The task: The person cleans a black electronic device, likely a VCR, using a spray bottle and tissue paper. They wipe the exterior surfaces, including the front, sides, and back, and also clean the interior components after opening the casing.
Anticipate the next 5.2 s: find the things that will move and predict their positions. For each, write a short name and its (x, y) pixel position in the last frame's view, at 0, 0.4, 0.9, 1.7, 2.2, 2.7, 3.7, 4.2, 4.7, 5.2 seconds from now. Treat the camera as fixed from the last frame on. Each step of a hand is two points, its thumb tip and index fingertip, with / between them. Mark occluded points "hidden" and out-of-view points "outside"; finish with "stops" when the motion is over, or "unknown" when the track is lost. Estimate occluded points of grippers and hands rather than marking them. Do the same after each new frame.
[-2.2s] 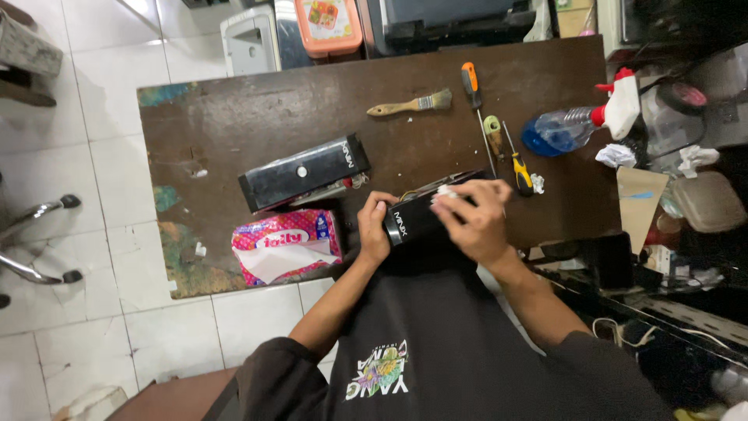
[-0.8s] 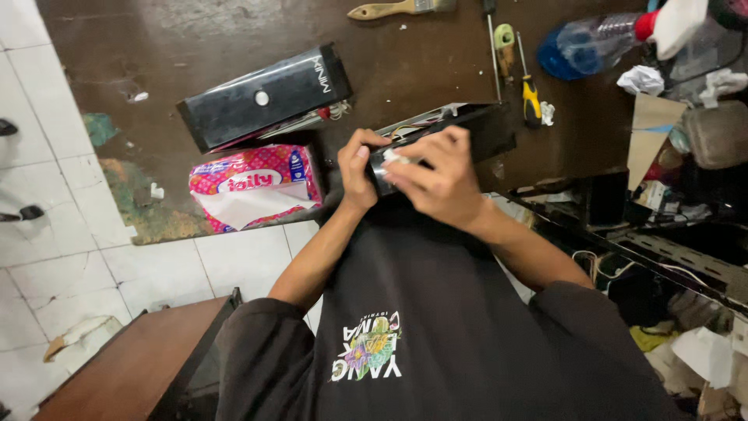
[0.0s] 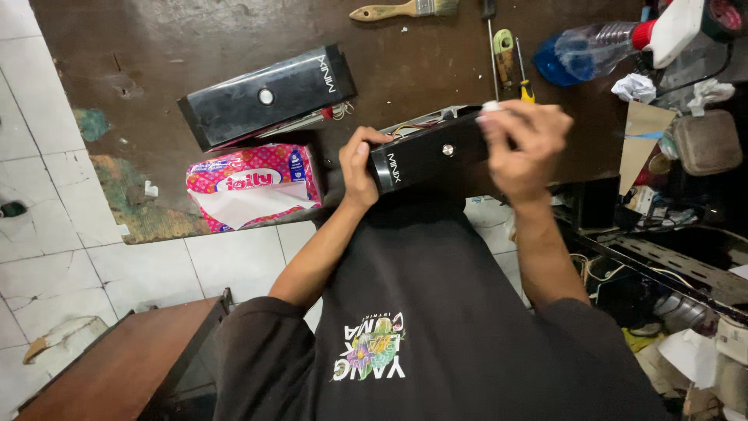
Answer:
black MINIX computer case: (439, 152) (443, 142) (441, 149) (439, 144) (422, 146) (423, 152) outside outside outside outside
small crumpled tissue wad: (490, 109) (382, 175) (487, 132) (547, 113) (550, 121) stops
white tissue sheet: (254, 206) (254, 206) (254, 206) (254, 206) (251, 197) (215, 213) (218, 170) (235, 163) (237, 163) (243, 164)
left hand: (361, 145)/(390, 141) (360, 144)/(389, 137) (365, 143)/(391, 140) (353, 154)/(365, 124) (278, 223)/(270, 180) (199, 220)/(192, 211) (216, 175)/(156, 111) (233, 134)/(170, 94) (242, 134)/(171, 91) (244, 133)/(184, 95)
right hand: (487, 118)/(486, 120) (375, 188)/(375, 187) (479, 143)/(483, 141) (542, 124)/(553, 115) (448, 147)/(460, 124) (444, 181)/(412, 133) outside (264, 12)/outside (261, 21)/outside (318, 18)/outside

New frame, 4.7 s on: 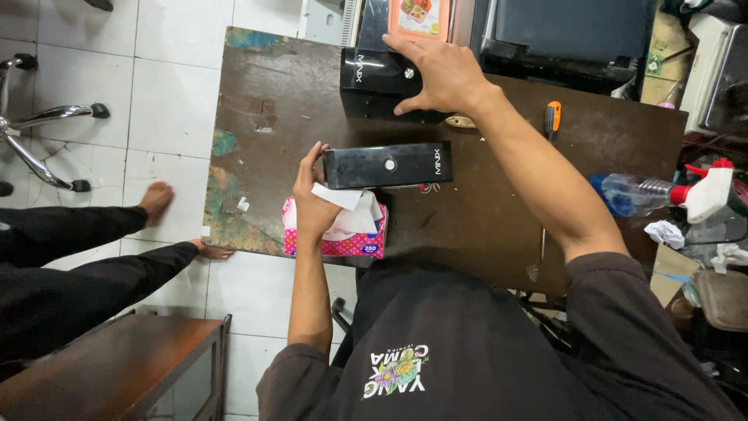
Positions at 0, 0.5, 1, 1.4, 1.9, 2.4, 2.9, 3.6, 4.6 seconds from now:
black MINIX computer case: (397, 82) (403, 85) (372, 64) (387, 84) stops
black MINIX computer case: (388, 165) (386, 165) (386, 166) (387, 165) (388, 165) (386, 168) (410, 179) (519, 209) (527, 210)
white tissue sheet: (346, 206) (346, 208) (346, 210) (346, 207) (347, 209) (351, 211) (365, 222) (433, 236) (330, 213)
left hand: (355, 186)/(319, 144) (353, 185)/(324, 148) (344, 184)/(325, 148) (347, 182)/(328, 147) (347, 183)/(330, 147) (338, 178)/(329, 149) (352, 188)/(350, 156) (456, 212)/(460, 178) (318, 203)/(313, 185)
right hand: (397, 115)/(388, 38) (432, 122)/(444, 69) (386, 89)/(375, 21) (364, 108)/(345, 31) (360, 118)/(341, 39) (393, 142)/(393, 74) (435, 199)/(446, 163) (535, 224)/(565, 191) (558, 256)/(616, 202)

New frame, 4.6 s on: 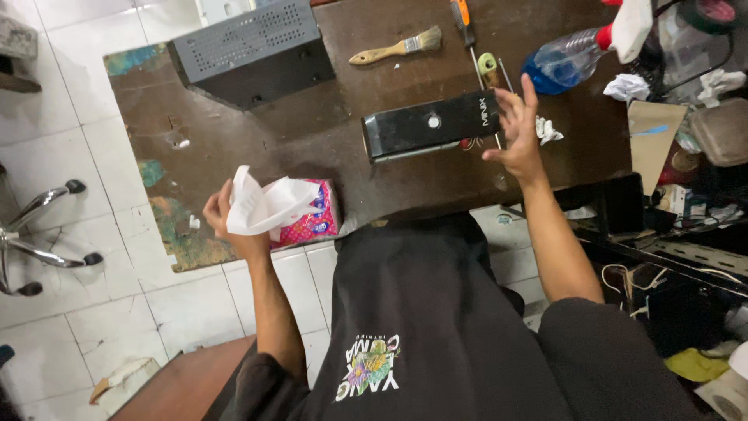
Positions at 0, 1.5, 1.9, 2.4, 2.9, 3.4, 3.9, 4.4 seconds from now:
spray bottle of blue cleaner: (582, 51) (593, 43) (612, 55) (574, 116) (569, 108) (572, 76) (525, 56) (524, 59)
left hand: (244, 198)/(228, 182) (365, 161)/(338, 127) (399, 134)/(372, 106) (392, 132)/(371, 107) (390, 132)/(371, 109) (352, 139)/(373, 107) stops
right hand: (487, 159)/(528, 79) (578, 37)/outside (560, 69)/(550, 38) (525, 144)/(506, 124) (521, 139)/(505, 118) (510, 120)/(492, 104) (466, 129)/(451, 112) (466, 130)/(448, 112)

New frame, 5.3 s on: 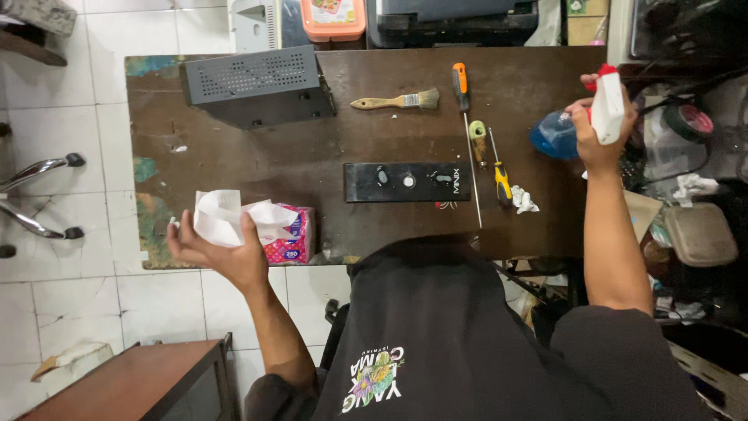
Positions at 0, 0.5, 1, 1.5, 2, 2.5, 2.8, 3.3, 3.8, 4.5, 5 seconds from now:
white tissue sheet: (222, 219) (245, 194) (402, 286) (510, 283) (445, 180) (372, 178) (383, 186) (342, 195) (341, 179) (469, 178) (357, 170)
left hand: (244, 219)/(192, 213) (241, 220)/(230, 205) (365, 304)/(361, 305) (483, 299)/(482, 233) (414, 253)/(387, 193) (361, 222)/(351, 161) (322, 191)/(355, 166) (319, 192)/(354, 165) (341, 197)/(351, 175) (347, 209)/(358, 159) (377, 208)/(353, 167)
right hand: (576, 106)/(592, 77) (573, 115)/(620, 87) (661, 217)/(723, 208) (515, 295)/(502, 279) (452, 191)/(438, 178) (382, 195)/(359, 171) (392, 199)/(368, 184) (356, 209)/(338, 193) (342, 195)/(329, 176) (456, 191)/(460, 170) (356, 188)/(347, 165)

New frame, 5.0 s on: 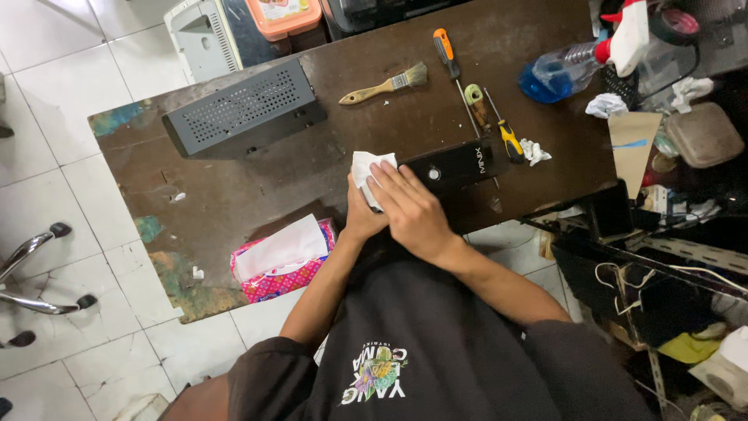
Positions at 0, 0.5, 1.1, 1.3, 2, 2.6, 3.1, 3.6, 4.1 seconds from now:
white tissue sheet: (372, 174) (403, 177) (449, 162) (435, 167) (455, 162) (432, 171) (428, 175) (421, 170) (403, 166)
right hand: (386, 198)/(370, 178) (410, 198)/(399, 181) (446, 176)/(443, 166) (433, 183)/(432, 171) (452, 174)/(453, 169) (434, 185)/(434, 178) (430, 186)/(430, 180) (420, 194)/(416, 183) (400, 199)/(399, 177)

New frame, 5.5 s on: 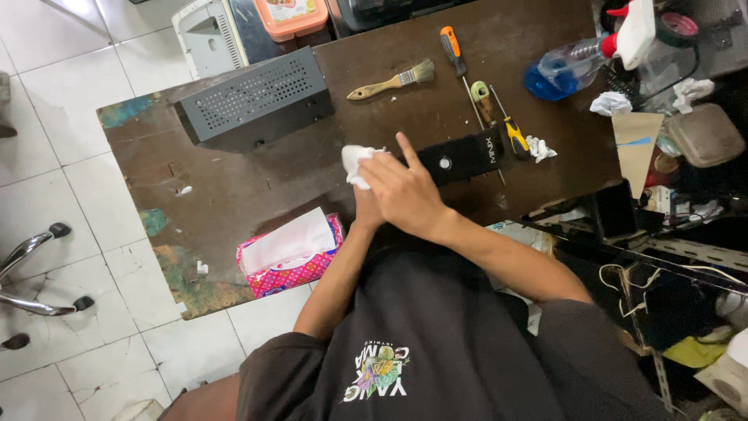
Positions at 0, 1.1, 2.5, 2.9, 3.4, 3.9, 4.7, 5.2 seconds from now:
black MINIX computer case: (442, 164) (439, 168) (444, 182) (437, 199) (440, 167) (437, 162) (430, 156) (436, 169)
white tissue sheet: (361, 165) (499, 156) (392, 195) (491, 191) (396, 170) (398, 164) (378, 153) (477, 145)
left hand: (396, 175)/(385, 161) (420, 198)/(385, 161) (410, 213)/(388, 188) (407, 224)/(399, 210) (406, 194)/(379, 167) (404, 190)/(374, 162) (389, 176)/(372, 159) (410, 192)/(381, 162)
right hand: (371, 186)/(359, 169) (491, 186)/(492, 156) (409, 205)/(390, 193) (499, 208)/(478, 193) (400, 203)/(391, 177) (374, 223)/(388, 172) (356, 219)/(366, 170) (444, 192)/(463, 150)

